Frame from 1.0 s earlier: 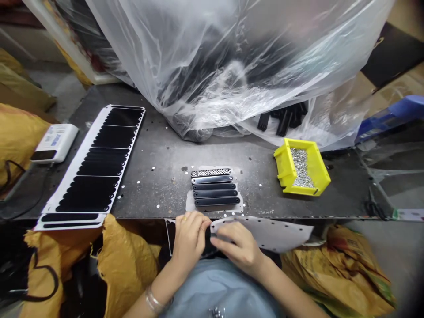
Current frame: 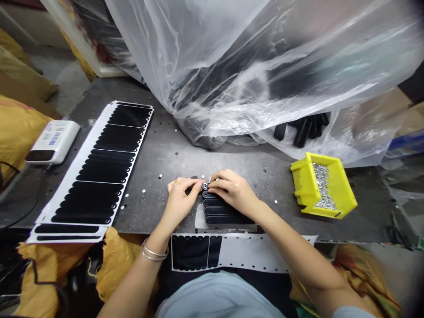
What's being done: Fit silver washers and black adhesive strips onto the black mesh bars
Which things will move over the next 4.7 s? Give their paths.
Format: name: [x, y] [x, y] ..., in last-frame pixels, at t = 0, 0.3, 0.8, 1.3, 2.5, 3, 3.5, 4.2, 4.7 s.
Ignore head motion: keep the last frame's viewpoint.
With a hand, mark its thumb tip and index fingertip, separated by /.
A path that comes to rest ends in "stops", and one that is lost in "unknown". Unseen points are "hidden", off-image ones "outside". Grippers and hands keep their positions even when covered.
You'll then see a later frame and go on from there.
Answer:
bunch of black mesh bars: hidden hidden hidden hidden hidden hidden [256, 170] [227, 196] [221, 199]
black adhesive strip: [212, 187] [213, 188] [222, 185] [224, 184] hidden hidden hidden hidden hidden
right hand: [209, 189]/[208, 190] [210, 190]/[208, 191] [225, 187]/[221, 186] [239, 180]/[236, 183] [292, 115]/[302, 111] [285, 115]/[293, 111] [254, 162]/[263, 155] [261, 225]/[244, 217] [235, 206]/[229, 197]

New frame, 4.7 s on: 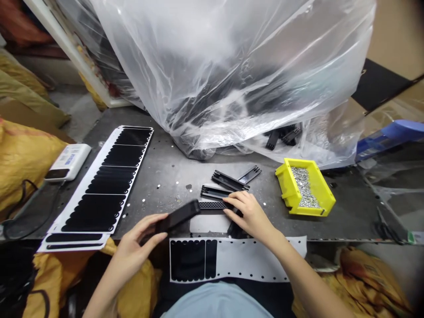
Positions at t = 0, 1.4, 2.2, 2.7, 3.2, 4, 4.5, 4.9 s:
bunch of black mesh bars: [213, 203] [212, 210] [211, 214] [215, 209] [218, 202] [222, 203] [227, 201] [224, 208]
pinch of silver washers: hidden hidden hidden hidden hidden hidden [298, 186] [273, 191]
left hand: [168, 229]/[170, 215] [208, 223]/[201, 189] [191, 206]/[199, 195] [212, 221]/[212, 194] [203, 202]/[201, 182] [219, 222]/[214, 185] [229, 221]/[225, 182] [229, 227]/[220, 185]
right hand: [226, 209]/[221, 201] [218, 191]/[218, 192] [225, 182]/[226, 171] [247, 202]/[240, 199] [254, 219]/[247, 215] [262, 212]/[254, 206] [299, 189]/[293, 187] [227, 202]/[219, 200]

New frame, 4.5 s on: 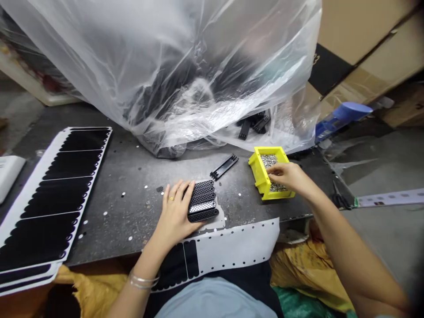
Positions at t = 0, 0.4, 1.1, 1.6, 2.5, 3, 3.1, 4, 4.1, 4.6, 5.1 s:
pinch of silver washers: [269, 173] [246, 181] [191, 200] stops
left hand: [205, 219]/[196, 181] [206, 226]/[191, 185] [181, 201]/[186, 200] [174, 204]/[179, 198] [178, 205]/[187, 199] [179, 202]/[184, 199] [176, 202]/[181, 199] [175, 217]/[179, 206] [179, 213]/[182, 205] [178, 212]/[180, 212] [174, 224]/[180, 214]
right hand: [270, 176]/[265, 175] [200, 202]/[192, 200] [211, 190]/[210, 191] [214, 193]/[209, 190] [210, 195]/[210, 195] [215, 207]/[211, 195] [213, 206]/[210, 195] [218, 212]/[211, 201] [213, 206]/[208, 200] [221, 207]/[219, 205] [222, 219]/[216, 208]

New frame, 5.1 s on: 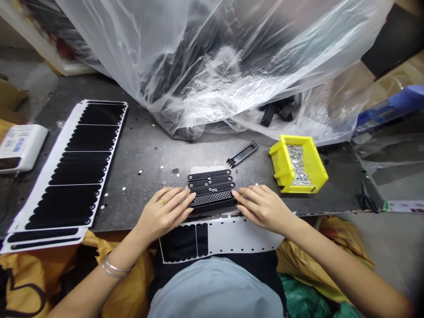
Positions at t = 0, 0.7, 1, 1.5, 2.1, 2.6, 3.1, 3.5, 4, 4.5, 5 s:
white sheet of black adhesive strips: [223, 237] [223, 237] [223, 237] [223, 237] [223, 237] [223, 237] [223, 237] [225, 236] [228, 239] [235, 246] [228, 245]
black adhesive strip: hidden hidden hidden hidden hidden hidden hidden hidden hidden [221, 274] [203, 220]
left hand: [189, 206]/[195, 196] [194, 201]/[198, 196] [208, 196]/[213, 191] [189, 204]/[197, 201] [188, 210]/[197, 205] [191, 209]/[202, 197] [285, 212]/[280, 183] [189, 232]/[189, 228] [166, 235]/[149, 233] [201, 237]/[187, 245] [187, 218]/[184, 208]
right hand: [238, 206]/[232, 194] [226, 191]/[227, 192] [239, 211]/[235, 205] [213, 194]/[211, 195] [198, 224]/[193, 222] [248, 200]/[240, 196] unknown

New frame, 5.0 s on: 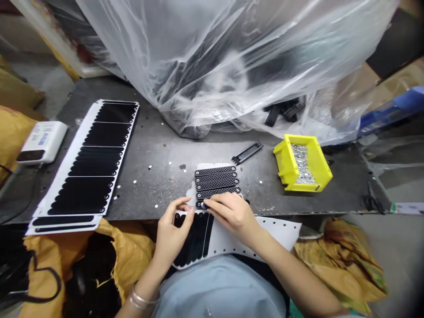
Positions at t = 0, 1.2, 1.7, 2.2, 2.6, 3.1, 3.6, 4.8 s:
white sheet of black adhesive strips: [232, 237] [234, 234] [232, 243] [229, 235] [229, 235] [229, 235] [233, 238] [229, 228]
black adhesive strip: [211, 206] [216, 200] stops
black adhesive strip: hidden hidden [206, 255] [219, 192] [200, 192] [215, 189] stops
black adhesive strip: hidden hidden hidden hidden hidden hidden [200, 242] [247, 249]
left hand: [193, 209]/[190, 201] [195, 202]/[194, 207] [190, 215]/[179, 217] [190, 200]/[190, 199] [195, 193]/[195, 196] [197, 192]/[193, 198] [194, 195]/[192, 191] [194, 196]/[191, 192]
right hand: [214, 209]/[206, 202] [236, 200]/[230, 198] [206, 241]/[201, 223] [216, 197]/[205, 190] [202, 196]/[198, 198] [235, 190]/[230, 190] [202, 227]/[200, 213] [234, 231]/[233, 219]

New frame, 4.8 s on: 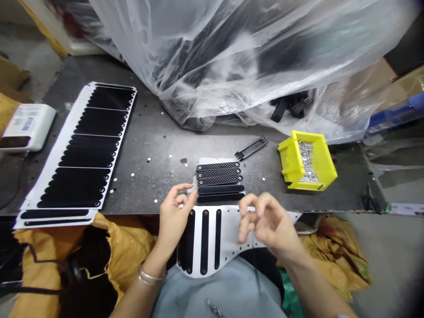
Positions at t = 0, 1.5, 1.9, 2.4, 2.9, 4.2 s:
white sheet of black adhesive strips: [233, 232] [233, 232] [241, 222] [247, 229] [230, 229] [230, 229]
black adhesive strip: [255, 252] [218, 180] stops
black adhesive strip: hidden hidden [201, 229] [208, 205] [225, 178] [219, 173]
left hand: [196, 192]/[192, 188] [200, 182]/[196, 185] [201, 183]/[195, 178] [207, 203]/[206, 204] [180, 191]/[179, 189] [166, 166]/[162, 167]
right hand: [240, 231]/[239, 219] [237, 176]/[233, 177] [214, 207]/[211, 196] [215, 211]/[210, 199] [223, 182]/[215, 175] [250, 169]/[246, 160]

